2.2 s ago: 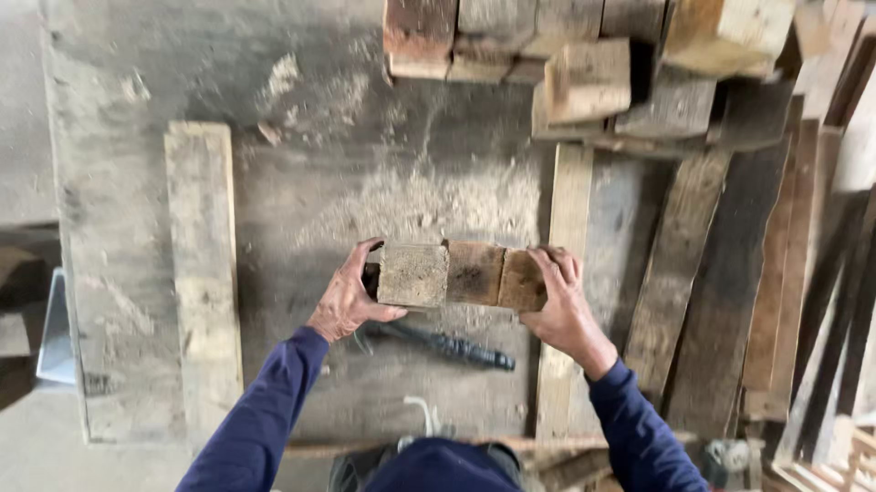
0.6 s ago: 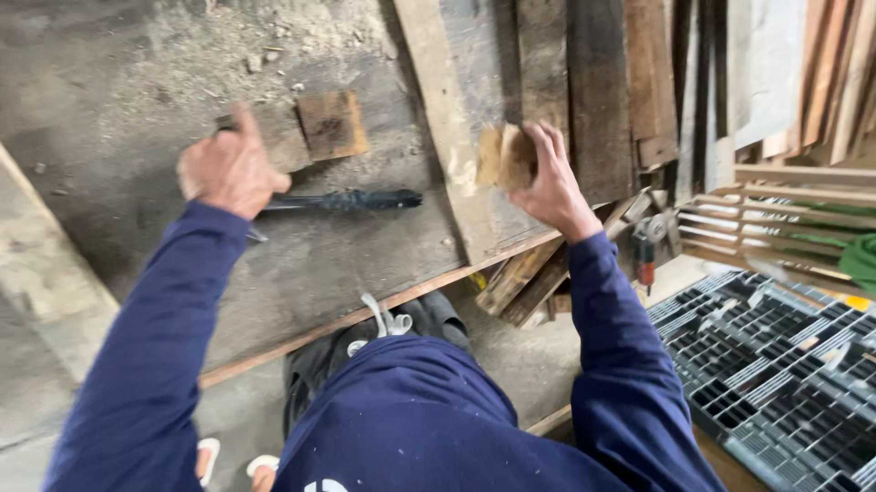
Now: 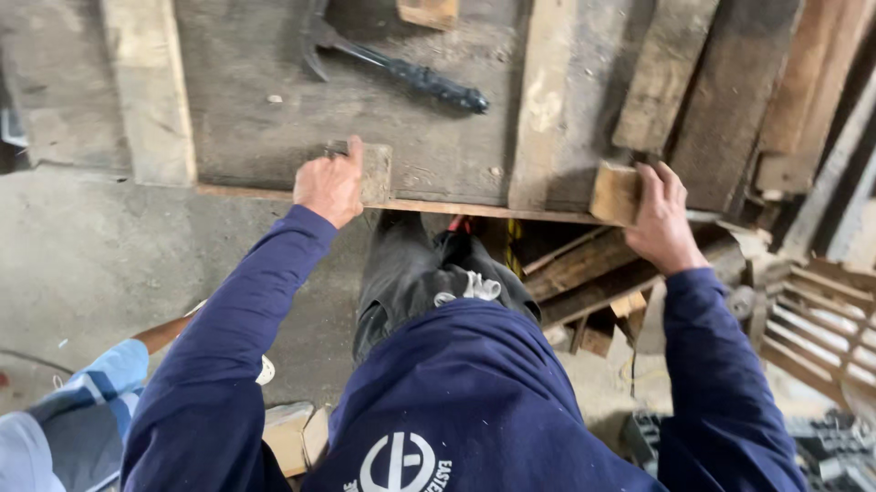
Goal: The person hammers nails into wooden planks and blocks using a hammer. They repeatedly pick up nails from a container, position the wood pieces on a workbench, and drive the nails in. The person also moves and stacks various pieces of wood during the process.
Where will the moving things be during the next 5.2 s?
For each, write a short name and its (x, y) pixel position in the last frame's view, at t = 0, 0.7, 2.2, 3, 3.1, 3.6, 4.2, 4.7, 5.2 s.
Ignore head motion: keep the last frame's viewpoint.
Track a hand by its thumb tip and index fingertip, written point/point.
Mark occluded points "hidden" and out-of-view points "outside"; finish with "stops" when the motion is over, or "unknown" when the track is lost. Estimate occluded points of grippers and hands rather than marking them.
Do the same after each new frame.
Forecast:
tan wooden block: (617, 194) (656, 208) stops
dark brown wide plank: (739, 98) (739, 98) (739, 98) (739, 98) (739, 98) (800, 35) outside (779, 40) (820, 51)
left hand: (347, 189)/(348, 135) (348, 139)/(333, 123) (367, 247)/(372, 237) (506, 292)/(514, 277) (539, 279)/(548, 263) (678, 235)/(678, 221) (802, 169)/(722, 168) (779, 175)/(724, 171) (746, 113)/(695, 90)
right hand: (632, 218)/(641, 164) (474, 102)/(501, 14) (502, 258)/(529, 206) (510, 264)/(516, 249) (559, 258)/(568, 244) (752, 191)/(816, 191) (753, 203)/(820, 185) (875, 190)/(872, 177) (818, 196)/(831, 174)

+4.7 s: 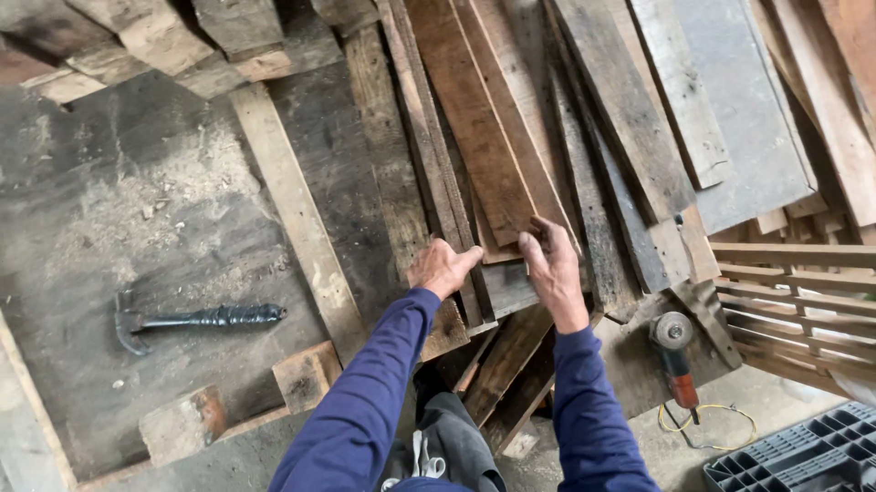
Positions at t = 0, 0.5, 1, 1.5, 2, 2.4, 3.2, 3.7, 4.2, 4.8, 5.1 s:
dark brown wide plank: (435, 157) (468, 146) (480, 130) (469, 93) (473, 109) (469, 121) (509, 205) (541, 151) (528, 125) (281, 270) (270, 350)
pale weathered plank: (387, 150) (387, 150) (401, 148) (468, 161) (481, 240) (440, 253) (450, 251) (490, 170) (467, 187) (406, 195) (406, 195)
left hand: (479, 251)/(451, 266) (418, 229)/(390, 227) (414, 216)/(415, 240) (487, 216)/(487, 239) (514, 314)/(521, 324) (462, 303)/(423, 282) (475, 335)/(446, 302) (510, 248)/(487, 262) (474, 258)/(462, 278) (244, 314)/(274, 294) (255, 372)/(258, 403)
right hand: (523, 237)/(537, 217) (522, 247)/(531, 220) (541, 213)/(555, 188) (536, 206)/(550, 177) (539, 205)/(551, 180) (508, 223)/(551, 176) (541, 321)/(556, 279) (570, 250)/(593, 227) (531, 268)/(587, 218) (453, 367)/(434, 305) (412, 347)/(364, 303)

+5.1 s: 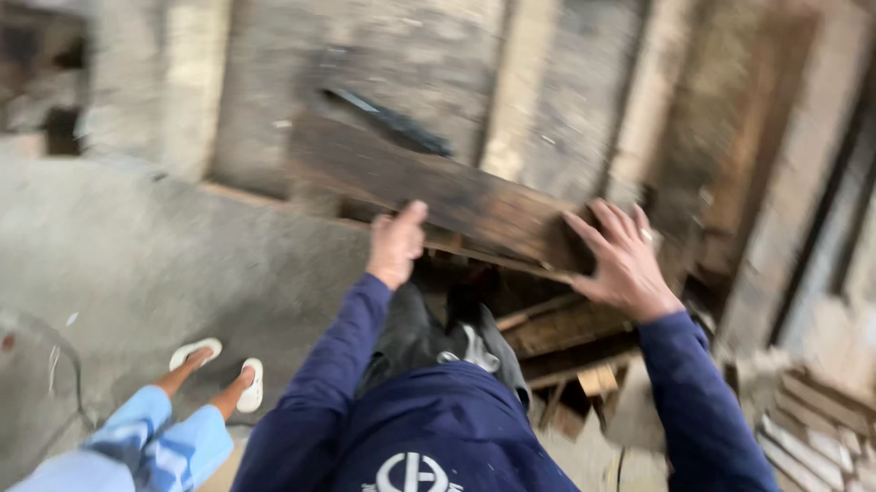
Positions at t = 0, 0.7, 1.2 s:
dark brown wide plank: (445, 195) (452, 216) (459, 212)
left hand: (420, 204)/(404, 233) (316, 226)/(275, 201) (331, 224)/(328, 211)
right hand: (572, 280)/(569, 213) (473, 270)/(484, 200) (392, 237)/(378, 174)

